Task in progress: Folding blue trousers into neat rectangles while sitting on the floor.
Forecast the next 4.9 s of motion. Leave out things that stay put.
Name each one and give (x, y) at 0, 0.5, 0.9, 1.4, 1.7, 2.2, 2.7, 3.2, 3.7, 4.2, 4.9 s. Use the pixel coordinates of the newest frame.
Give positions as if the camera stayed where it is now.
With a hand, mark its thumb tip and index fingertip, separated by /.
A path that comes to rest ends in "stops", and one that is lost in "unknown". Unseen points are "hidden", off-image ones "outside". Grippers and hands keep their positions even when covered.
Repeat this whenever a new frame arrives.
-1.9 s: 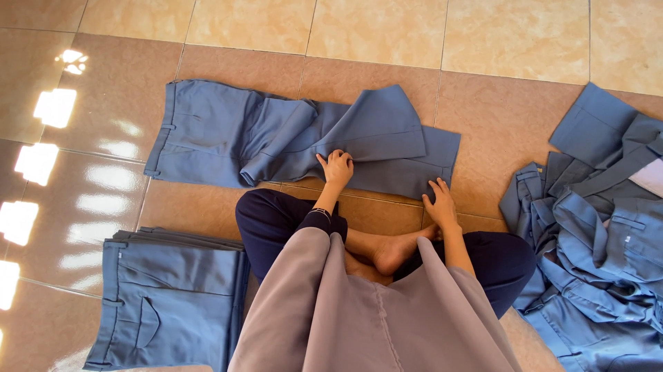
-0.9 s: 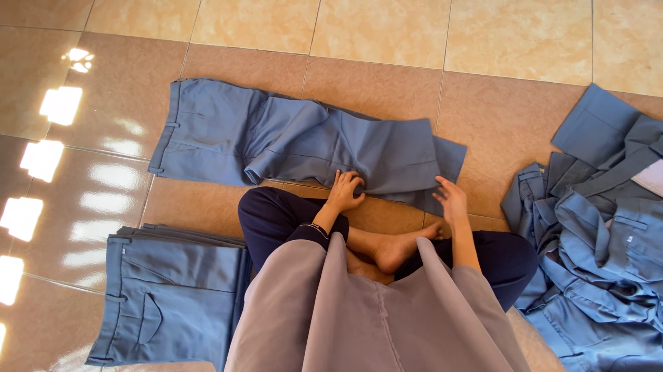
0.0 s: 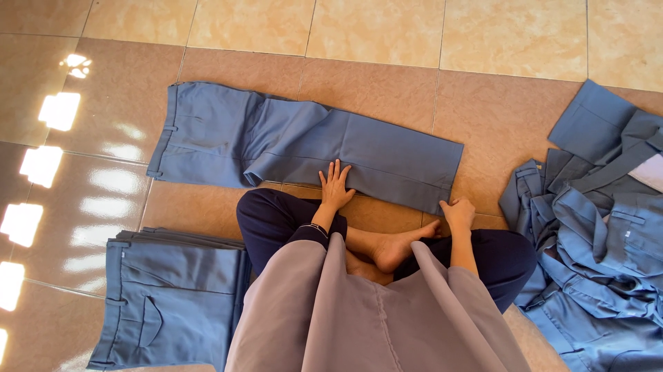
blue trousers: (298, 144) (299, 144) (316, 145) (317, 146) (318, 146) (319, 146) (304, 145) (301, 143) (285, 141) (272, 140) (272, 143)
left hand: (353, 190)/(350, 165) (357, 193)/(351, 165) (361, 193)/(353, 167) (361, 194)/(352, 167) (358, 184)/(342, 164) (358, 189)/(343, 164) (369, 181)/(369, 180) (387, 175)/(382, 167) (315, 155)/(311, 150) (282, 163)/(275, 155) (278, 163)/(273, 162)
right hand: (443, 202)/(455, 205) (449, 181)/(455, 181) (500, 172)/(508, 176) (477, 180)/(482, 187) (494, 180)/(503, 178) (455, 180)/(462, 166) (413, 194)/(407, 177) (401, 196)/(410, 175) (391, 202)/(395, 181) (373, 196)/(381, 181) (377, 178)/(377, 177)

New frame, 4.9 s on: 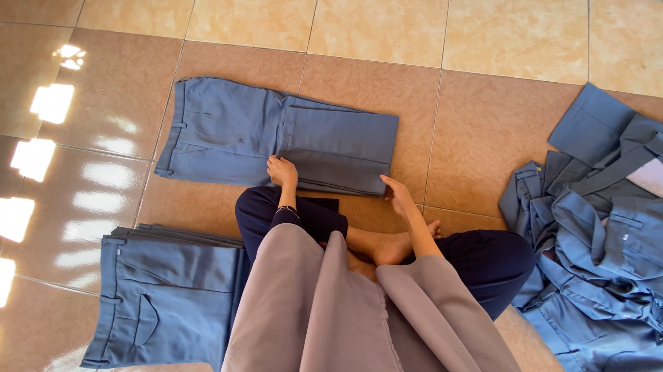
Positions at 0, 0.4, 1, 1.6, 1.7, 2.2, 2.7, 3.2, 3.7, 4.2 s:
blue trousers: (276, 137) (292, 139) (394, 154) (391, 159) (389, 159) (377, 155) (379, 154) (375, 150) (354, 148) (346, 149)
left hand: (281, 158)/(275, 156) (302, 161)/(295, 154) (333, 170)/(312, 147) (334, 169)/(316, 150) (335, 170)/(316, 150) (335, 169)/(320, 151) (406, 167)/(399, 169) (391, 168)/(389, 161) (304, 150)/(303, 144) (316, 158)/(295, 141)
right hand: (381, 176)/(380, 175) (407, 172)/(405, 168) (534, 191)/(533, 179) (476, 179)/(492, 174) (456, 180)/(465, 179) (411, 201)/(410, 187) (418, 190)/(422, 188) (420, 187)/(443, 171) (391, 209)/(405, 179) (390, 213)/(390, 185)

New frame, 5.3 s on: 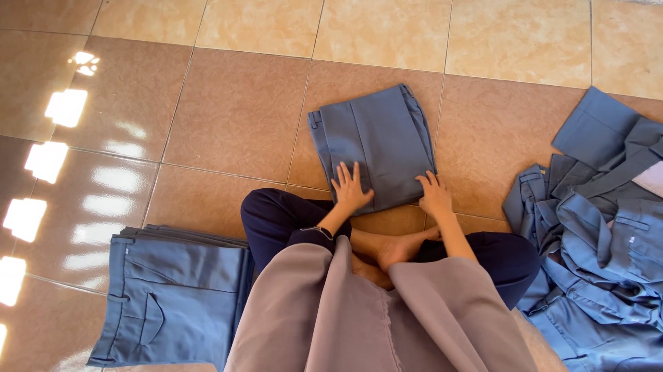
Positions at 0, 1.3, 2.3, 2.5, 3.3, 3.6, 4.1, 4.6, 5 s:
blue trousers: (373, 148) (382, 148) (384, 151) (384, 151) (382, 153) (382, 152) (383, 152) (382, 152) (424, 145)
left hand: (371, 193)/(355, 162) (346, 171)/(335, 162) (343, 179)/(332, 177) (342, 178)/(332, 177) (342, 182)/(331, 184) (340, 178)/(331, 183) (340, 177)/(329, 176) (379, 221)/(370, 176) (411, 211)/(412, 170)
right hand: (425, 197)/(417, 178) (411, 195)/(417, 182) (412, 182)/(430, 173) (404, 184)/(416, 180) (400, 190)/(419, 183) (399, 187)/(417, 182) (410, 180)/(427, 179) (409, 181)/(428, 167) (427, 151)/(443, 134)

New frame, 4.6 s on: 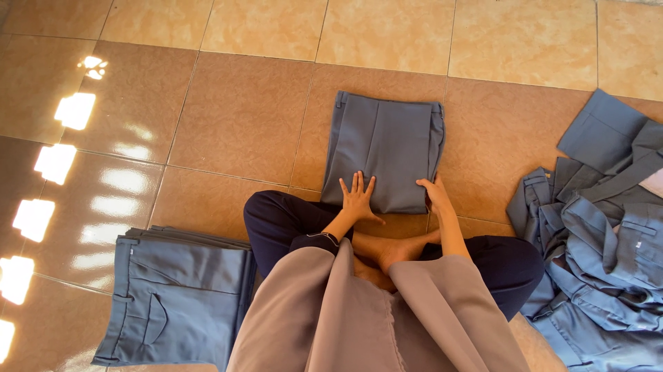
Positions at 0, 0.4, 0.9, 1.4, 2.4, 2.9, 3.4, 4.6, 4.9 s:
blue trousers: (384, 153) (427, 146) (393, 143) (390, 140) (395, 151) (394, 150) (395, 151) (393, 159) (391, 153)
left hand: (382, 222)/(373, 177) (414, 212)/(415, 171) (410, 191)/(410, 182) (349, 168)/(339, 162) (342, 173)/(339, 169) (347, 179)/(335, 175) (351, 178)/(342, 173) (346, 164)/(335, 162) (339, 155)/(332, 151)
right hand: (412, 182)/(431, 167) (429, 152)/(446, 134) (344, 192)/(356, 185) (426, 174)/(440, 165) (434, 190)/(441, 182) (434, 191)/(437, 189) (431, 191)/(436, 184) (435, 185)/(442, 180) (440, 166)/(446, 161)

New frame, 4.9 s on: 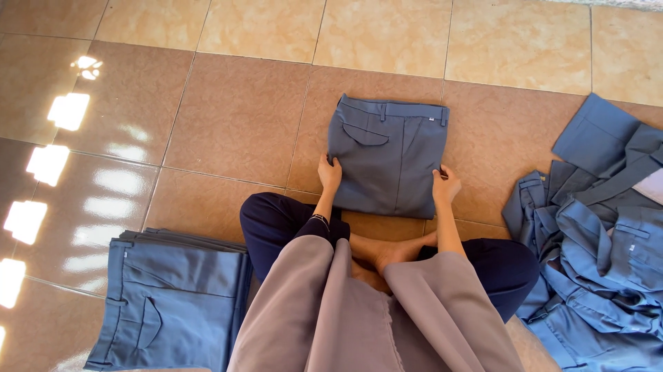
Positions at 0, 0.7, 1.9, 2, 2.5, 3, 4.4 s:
blue trousers: (386, 157) (390, 161) (365, 156) (348, 154) (228, 181) (125, 259) (123, 315)
left hand: (335, 158)/(328, 154) (340, 148)/(343, 157) (299, 157)/(308, 158) (280, 163)/(290, 162) (165, 227)/(181, 216) (79, 337)/(95, 317) (140, 353)/outside
right hand: (435, 170)/(441, 165) (426, 173)/(436, 173) (420, 148)/(417, 145) (402, 145)/(399, 141) (271, 151)/(268, 147) (158, 210)/(153, 206) (175, 264)/(161, 247)

